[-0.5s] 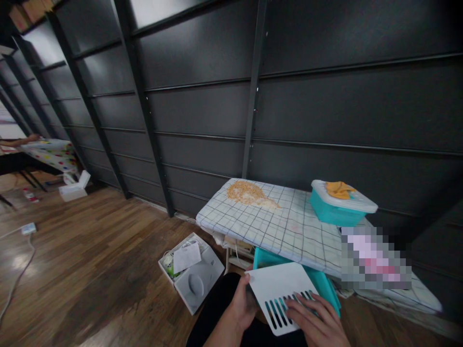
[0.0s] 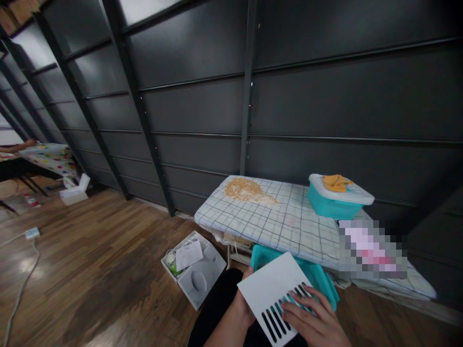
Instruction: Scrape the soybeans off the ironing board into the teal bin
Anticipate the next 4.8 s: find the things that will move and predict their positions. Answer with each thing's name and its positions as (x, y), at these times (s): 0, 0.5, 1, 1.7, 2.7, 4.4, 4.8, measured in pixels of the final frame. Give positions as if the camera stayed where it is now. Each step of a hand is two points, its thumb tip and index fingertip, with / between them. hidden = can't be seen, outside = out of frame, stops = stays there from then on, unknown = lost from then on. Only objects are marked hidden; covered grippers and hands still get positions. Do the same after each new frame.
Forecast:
open teal plastic bin: hidden hidden hidden (276, 267) (282, 273) stops
white slotted plastic scraper: (278, 296) (272, 227) (269, 188) (263, 197) (271, 201) (285, 202) (278, 206)

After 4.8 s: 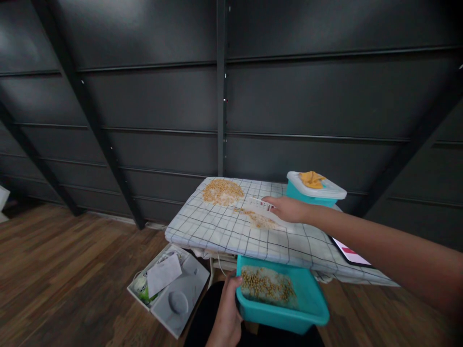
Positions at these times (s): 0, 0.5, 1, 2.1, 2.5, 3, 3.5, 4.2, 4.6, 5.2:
white slotted plastic scraper: (263, 211) (257, 211) (261, 220) (294, 225) (283, 230) (270, 219) (271, 234) (282, 247) (259, 226) (269, 243)
right hand: (271, 209)/(262, 202) (267, 209)/(257, 206) (278, 215)/(266, 218) (299, 214)/(289, 198) (289, 219)/(277, 205) (288, 218)/(273, 205) (291, 230)/(274, 218) (302, 241)/(280, 228) (278, 224)/(261, 214) (292, 240)/(272, 238)

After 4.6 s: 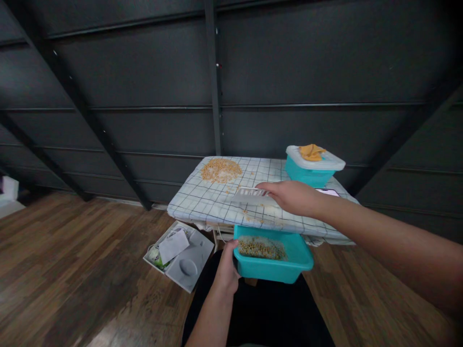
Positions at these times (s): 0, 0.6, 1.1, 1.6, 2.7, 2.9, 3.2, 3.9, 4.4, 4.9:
white slotted plastic scraper: (252, 198) (262, 212) (270, 194) (268, 213) (264, 223) (271, 226) (296, 203) (274, 212) (264, 218) (238, 180)
right hand: (271, 194)/(255, 187) (283, 208)/(265, 208) (292, 194)/(277, 185) (290, 213)/(271, 200) (287, 211)/(272, 218) (295, 214)/(278, 221) (325, 203)/(302, 185) (293, 231)/(274, 203) (297, 233)/(273, 210) (258, 177)/(249, 175)

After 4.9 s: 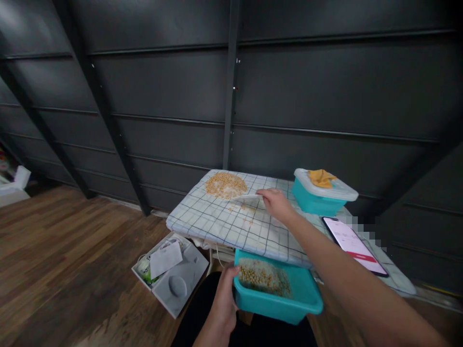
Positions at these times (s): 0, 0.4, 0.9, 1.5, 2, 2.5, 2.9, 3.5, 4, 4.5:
white slotted plastic scraper: (245, 200) (254, 198) (258, 195) (260, 201) (263, 204) (271, 214) (271, 211) (262, 218) (275, 225) (276, 199)
right hand: (267, 198)/(257, 195) (268, 194)/(264, 192) (268, 192)/(267, 190) (271, 201)/(268, 199) (280, 202)/(275, 198) (284, 205)/(282, 203) (286, 204)/(283, 201) (275, 210)/(271, 210) (284, 211)/(283, 212) (289, 197)/(287, 196)

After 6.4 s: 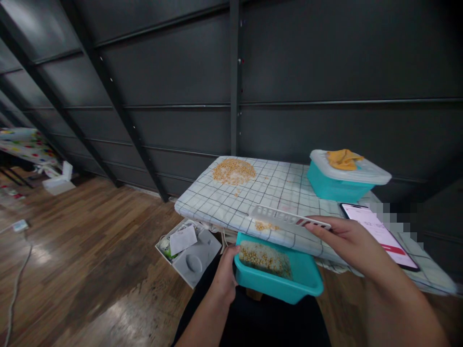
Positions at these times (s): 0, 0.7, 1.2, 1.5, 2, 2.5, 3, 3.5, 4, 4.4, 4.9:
open teal plastic bin: (277, 268) (277, 269) (277, 269) (277, 268) (273, 270) (253, 248) (249, 247) (251, 246) (257, 248) (259, 251) (263, 252)
white slotted plastic scraper: (286, 221) (292, 238) (302, 254) (308, 246) (267, 177) (217, 165) (213, 168) (218, 170) (224, 171) (227, 174) (221, 172)
left hand: (238, 246)/(243, 243) (238, 246)/(246, 244) (237, 246)/(244, 243) (237, 247)/(243, 245) (233, 250)/(239, 246) (224, 249)/(228, 245) (226, 251)/(231, 244) (224, 249)/(230, 243) (226, 247)/(230, 242) (228, 248)/(233, 242) (231, 250)/(235, 245)
right hand: (305, 225)/(296, 223) (318, 241)/(306, 237) (329, 256)/(314, 254) (337, 255)/(321, 248) (279, 171)/(280, 169) (225, 159)/(228, 157) (220, 162)/(217, 163) (229, 163)/(224, 163) (234, 165)/(230, 164) (240, 165)/(235, 165) (232, 164)/(229, 165)

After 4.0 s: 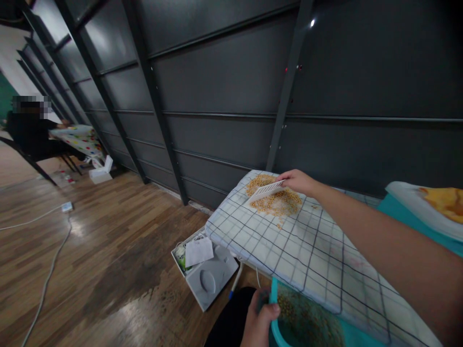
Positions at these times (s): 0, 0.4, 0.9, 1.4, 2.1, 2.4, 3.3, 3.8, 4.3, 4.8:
open teal plastic bin: (322, 322) (328, 332) (336, 336) (329, 331) (337, 341) outside outside outside outside outside
white slotted plastic scraper: (265, 191) (269, 196) (265, 194) (264, 203) (284, 210) (297, 213) (280, 216) (301, 220) (320, 226) (338, 218)
left hand: (273, 306)/(273, 292) (277, 310)/(278, 295) (282, 315)/(283, 301) (277, 313)/(277, 295) (280, 316)/(281, 302) (282, 319)/(283, 303) (281, 326)/(281, 307) (286, 332)/(283, 310) (291, 337)/(289, 315) (291, 338)/(290, 318)
right hand: (280, 186)/(274, 184) (288, 187)/(282, 187) (280, 187)/(275, 187) (281, 193)/(274, 195) (300, 199)/(295, 202) (314, 203)/(308, 206) (300, 206)/(291, 208) (321, 209)/(316, 211) (344, 215)/(339, 218) (374, 220)/(356, 214)

